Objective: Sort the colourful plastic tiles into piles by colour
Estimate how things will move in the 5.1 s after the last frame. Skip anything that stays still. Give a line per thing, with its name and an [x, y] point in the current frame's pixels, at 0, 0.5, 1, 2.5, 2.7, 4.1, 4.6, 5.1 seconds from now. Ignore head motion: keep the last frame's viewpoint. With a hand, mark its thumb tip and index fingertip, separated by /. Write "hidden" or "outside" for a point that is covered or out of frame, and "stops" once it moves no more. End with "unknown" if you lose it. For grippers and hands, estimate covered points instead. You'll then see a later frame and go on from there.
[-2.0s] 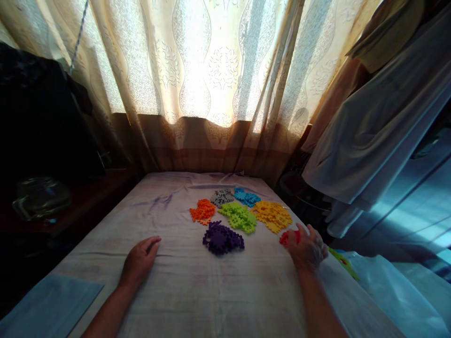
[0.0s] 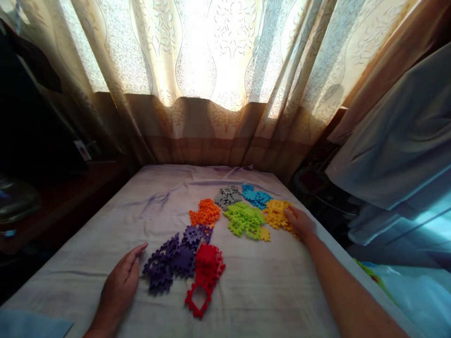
yellow plastic tiles: [280, 215] [248, 227] [211, 242] [216, 242] [216, 242] hidden hidden hidden
pile of colourful plastic tiles: [225, 228] [214, 235] [197, 242] [199, 237] stops
left hand: [137, 258]/[144, 247] [146, 256]/[147, 246] [146, 255]/[148, 245] [147, 256]/[148, 246] [146, 256]/[147, 247] [145, 259]/[146, 249] stops
right hand: [286, 210]/[287, 207] [249, 221]/[248, 213] [211, 226]/[208, 217] [233, 186]/[232, 189] [218, 185]/[219, 184] [246, 194]/[249, 193] [233, 185]/[231, 186] [236, 185]/[235, 186]

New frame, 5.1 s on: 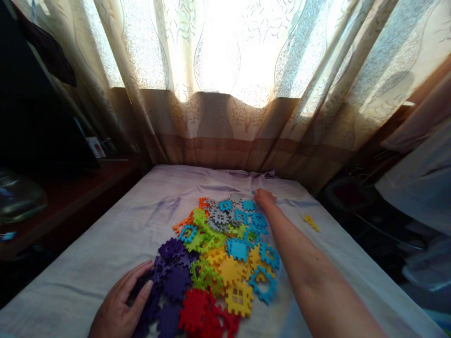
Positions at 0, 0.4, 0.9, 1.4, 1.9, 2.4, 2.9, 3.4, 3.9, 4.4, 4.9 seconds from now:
red plastic tiles: [206, 315] [206, 315] [206, 315] [206, 315] [206, 315] [206, 315] [206, 315] [206, 315] [206, 315] [186, 288] hidden
pile of colourful plastic tiles: [210, 263] [210, 263] [210, 263] [210, 263] [211, 265] [201, 266] [194, 271] [193, 274] [184, 285] [178, 269] [190, 275]
yellow triangular tile: [311, 223] [311, 223] [311, 223] [313, 220] [273, 223] hidden hidden hidden hidden hidden hidden
left hand: [149, 283]/[151, 269] [151, 278]/[153, 263] [156, 239]/[157, 232] [154, 238]/[157, 232] [155, 239]/[157, 233] [154, 240]/[158, 232] [155, 239]/[159, 232] [156, 240]/[160, 232] [153, 254]/[155, 234] [171, 327]/[171, 270] [185, 229]/[183, 209]
right hand: [254, 193]/[254, 194] [257, 199]/[259, 194] [261, 198]/[260, 193] [309, 221]/[308, 216] [264, 218]/[263, 214] [227, 198]/[225, 199] [195, 209]/[199, 204] [228, 211]/[231, 208] [217, 288]/[228, 244] [192, 302]/[193, 265] [228, 233]/[232, 219]

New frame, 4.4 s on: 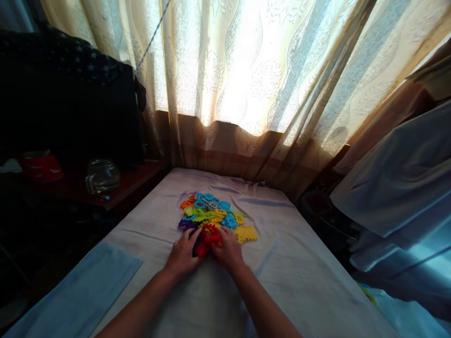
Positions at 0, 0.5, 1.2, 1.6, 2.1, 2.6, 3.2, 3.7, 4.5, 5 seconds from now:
pile of colourful plastic tiles: [210, 220] [217, 222] [204, 229] [203, 238] [206, 235] [209, 229] [210, 227] [206, 225] [198, 225] [194, 228]
left hand: [201, 254]/[200, 227] [209, 205]/[205, 195] [201, 200]/[200, 203] [195, 218]/[191, 207] [194, 254]/[194, 222] [203, 218]/[196, 202] [208, 265]/[208, 228] [196, 201]/[191, 190] [179, 209]/[173, 203] [174, 211]/[168, 201]
right hand: [213, 244]/[213, 226] [234, 211]/[236, 204] [214, 207]/[216, 205] [212, 190]/[213, 189] [203, 204]/[207, 202] [218, 216]/[219, 207] [212, 242]/[215, 219] [215, 203]/[218, 194] [202, 201]/[200, 200] [196, 195]/[199, 194]

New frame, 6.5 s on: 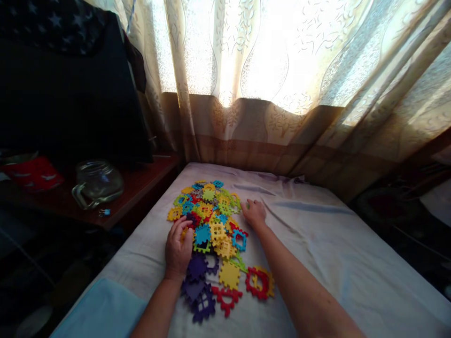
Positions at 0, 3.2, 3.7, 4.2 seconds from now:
left hand: [188, 228]/[191, 224] [159, 226]/[163, 222] [161, 225]/[163, 220] [164, 225]/[166, 216]
right hand: [240, 203]/[243, 200] [345, 225]/[343, 225] [310, 203]/[309, 201] [299, 198]/[304, 197]

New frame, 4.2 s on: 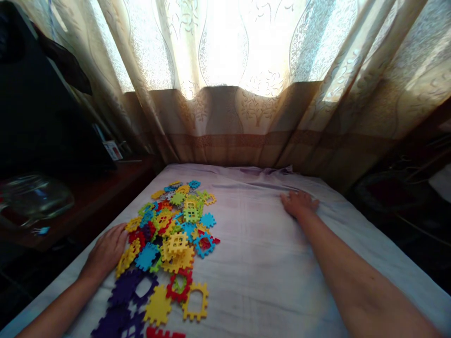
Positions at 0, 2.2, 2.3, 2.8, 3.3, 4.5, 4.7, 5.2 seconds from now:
pile of colourful plastic tiles: [166, 249] [199, 245] [202, 245] [198, 254] [200, 259] [195, 264] [197, 264] [204, 259]
left hand: [123, 239]/[130, 227] [206, 188]/[205, 183] [211, 192]/[209, 187] [175, 186]/[175, 185] [205, 200]/[207, 196] [186, 214]/[187, 206] [158, 233]/[161, 224] [160, 275]/[163, 255]
right hand: [281, 194]/[289, 192] [246, 217]/[241, 215] [246, 217]/[241, 214] [247, 217]/[242, 215] [249, 215]/[244, 215] [252, 214]/[245, 213] [255, 213]/[248, 212] [246, 265]/[245, 248]

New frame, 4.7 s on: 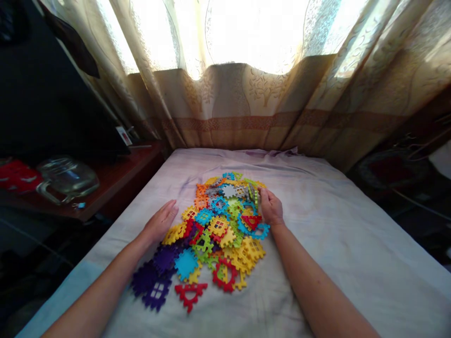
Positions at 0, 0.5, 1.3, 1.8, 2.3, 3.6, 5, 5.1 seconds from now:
pile of colourful plastic tiles: [211, 232] [218, 227] [223, 223] stops
yellow square window tile: hidden hidden hidden [251, 264] [251, 260] [312, 265] stops
yellow square window tile: hidden hidden hidden hidden hidden [241, 275] [333, 258] [332, 260]
left hand: [177, 207]/[177, 201] [184, 238]/[183, 224] [225, 276]/[214, 237] [196, 267]/[189, 239] [184, 262]/[182, 240] [183, 260]/[186, 241] [193, 265]/[196, 246] [193, 265]/[195, 246]
right hand: [262, 188]/[255, 189] [256, 228]/[254, 217] [257, 242]/[254, 226] [284, 263]/[276, 248] [266, 276]/[254, 259] [328, 270]/[326, 257] [337, 264]/[342, 254] [334, 263]/[339, 254]

